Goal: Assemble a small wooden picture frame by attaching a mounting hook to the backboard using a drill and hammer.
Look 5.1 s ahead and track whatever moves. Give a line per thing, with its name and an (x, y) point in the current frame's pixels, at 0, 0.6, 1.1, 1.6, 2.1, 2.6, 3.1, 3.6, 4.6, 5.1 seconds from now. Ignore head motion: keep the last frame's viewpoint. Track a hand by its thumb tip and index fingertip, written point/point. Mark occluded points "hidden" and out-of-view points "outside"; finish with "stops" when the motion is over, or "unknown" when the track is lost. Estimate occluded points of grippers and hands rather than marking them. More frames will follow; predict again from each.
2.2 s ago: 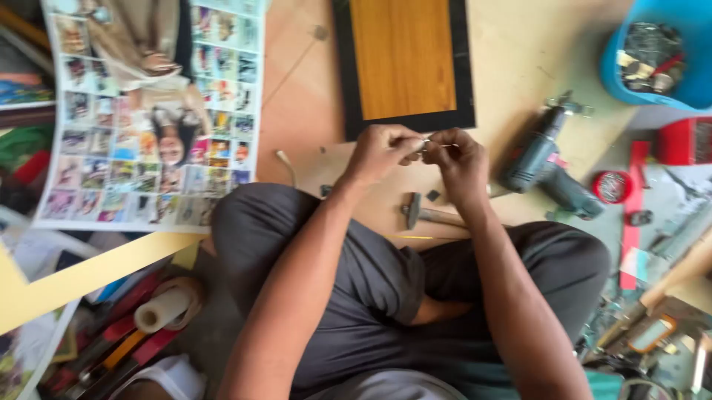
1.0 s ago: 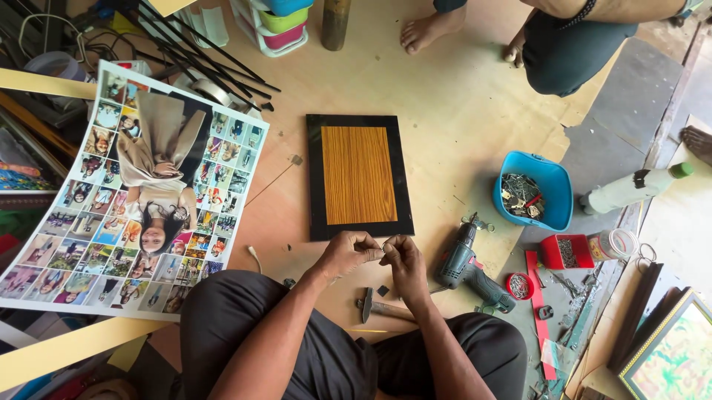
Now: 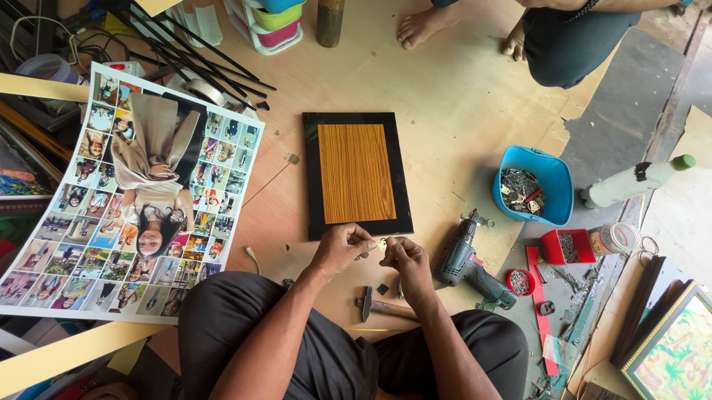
metal ring hanger hook: (382, 244) (378, 244) (376, 243) (369, 230) (369, 228) (369, 229) (369, 229) (368, 228) (369, 230) (366, 240)
left hand: (375, 244)/(369, 242) (376, 238)/(372, 242) (342, 211)/(337, 203) (357, 227)/(347, 179) (362, 224)/(348, 175) (363, 226)/(345, 174) (363, 226)/(346, 175) (361, 227)/(346, 175) (365, 229)/(348, 179) (362, 236)/(348, 189)
right hand: (392, 238)/(387, 253) (381, 248)/(381, 229) (380, 246)/(377, 250) (371, 231)/(368, 238) (371, 226)/(368, 235) (371, 228)/(368, 237) (371, 228)/(369, 236) (371, 228)/(369, 237) (372, 229)/(369, 239) (459, 206)/(461, 195)

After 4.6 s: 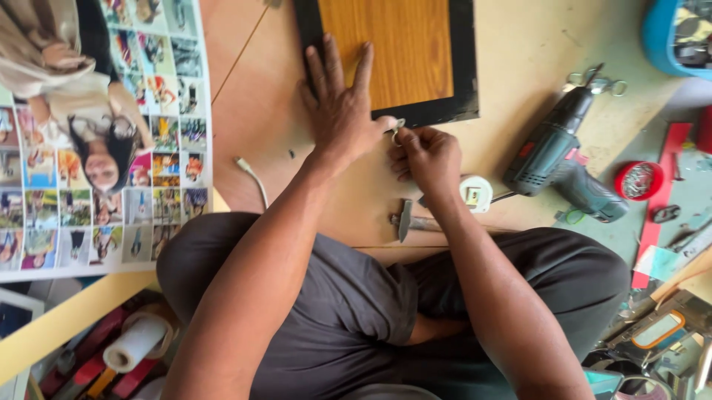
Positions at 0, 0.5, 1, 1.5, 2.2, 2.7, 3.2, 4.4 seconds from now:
metal ring hanger hook: (397, 129) (392, 144) (396, 149) (397, 145) (395, 136) (394, 129) (392, 127) (396, 121)
left hand: (391, 125)/(365, 44) (387, 137)/(366, 63) (389, 144)/(370, 65) (389, 140)/(371, 62) (391, 133)/(376, 55) (385, 119)/(382, 91) (376, 118)/(389, 114) (398, 114)/(396, 105)
right hand: (402, 128)/(397, 142) (544, 83)/(552, 63) (522, 98)/(522, 98) (465, 133)/(473, 125) (419, 146)/(425, 134) (417, 116)/(418, 111) (403, 112)/(404, 110) (414, 128)/(435, 89)

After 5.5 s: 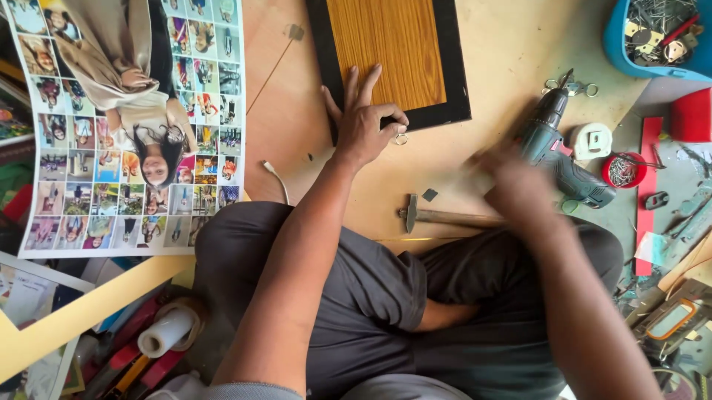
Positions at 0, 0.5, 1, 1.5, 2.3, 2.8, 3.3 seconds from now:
wooden-handled hammer: (458, 219) (478, 171) (466, 132) (460, 143) (441, 202) stops
left hand: (402, 131)/(400, 127) (402, 130)/(400, 124) (401, 128)/(399, 127) (399, 129)/(397, 126) (398, 127)/(375, 64) (399, 132)/(378, 62) (394, 129)/(371, 60)
right hand: (475, 183)/(475, 162) (457, 174)/(453, 161) (465, 136)/(466, 112) (448, 145)/(446, 119) (419, 134)/(424, 126) (404, 128)/(413, 130) (473, 96)/(469, 101)

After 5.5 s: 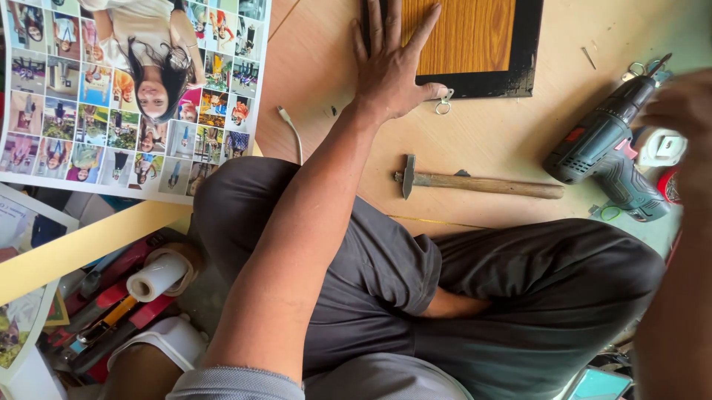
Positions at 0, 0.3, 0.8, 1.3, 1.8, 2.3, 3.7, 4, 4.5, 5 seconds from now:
dark green cordless drill: (597, 136) (597, 136) (597, 136) (597, 136) (597, 136) (597, 136) (561, 109) (536, 88) (546, 81) (539, 82)
left hand: (442, 94)/(435, 4) (442, 93)/(436, 1) (441, 92)/(434, 4) (443, 93)/(434, 6) (443, 97)/(433, 9) (437, 90)/(426, 20) (435, 93)/(445, 88) (442, 94)/(452, 83) (442, 85)/(455, 80) (444, 79)/(455, 79)
right hand: (688, 112)/(682, 112) (501, 75)/(501, 73) (457, 86)/(460, 83) (457, 90)/(460, 87) (457, 91)/(459, 87) (454, 88)/(458, 83) (546, 142)/(553, 106) (524, 123)/(527, 108) (536, 122)/(540, 110) (530, 122)/(533, 108)

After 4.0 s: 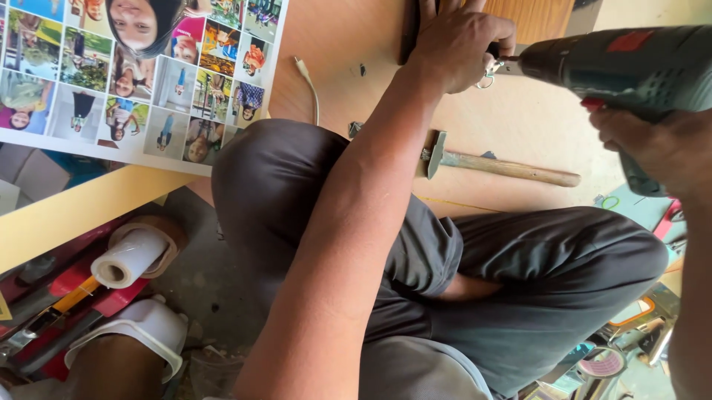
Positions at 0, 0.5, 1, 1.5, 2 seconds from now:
dark green cordless drill: (634, 72) (637, 65) (634, 65) (627, 59) (623, 58)
left hand: (489, 66)/(505, 54) (489, 55)/(506, 52) (492, 49)/(506, 50) (485, 51)/(500, 51) (489, 55)/(502, 52)
right hand: (598, 111)/(600, 93) (602, 110)/(604, 96) (599, 109)/(600, 94) (593, 107)/(593, 88) (590, 105)/(589, 77)

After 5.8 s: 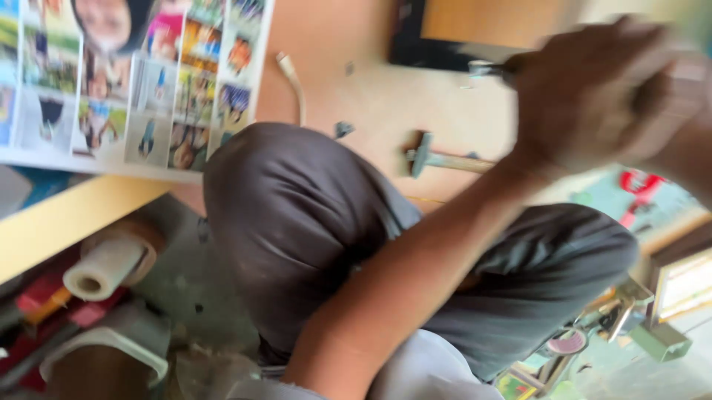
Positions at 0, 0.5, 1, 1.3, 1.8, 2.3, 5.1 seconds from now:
metal ring hanger hook: (477, 70) (477, 70) (477, 70) (486, 71) (497, 69) (509, 74) (509, 74)
dark green cordless drill: (640, 94) (676, 51) (705, 18) hidden hidden hidden hidden
left hand: (683, 70)/(672, 46) (497, 48)/outside (484, 82)/outside (486, 75)/outside (487, 72)/outside (490, 73)/outside (491, 62)/(506, 2)

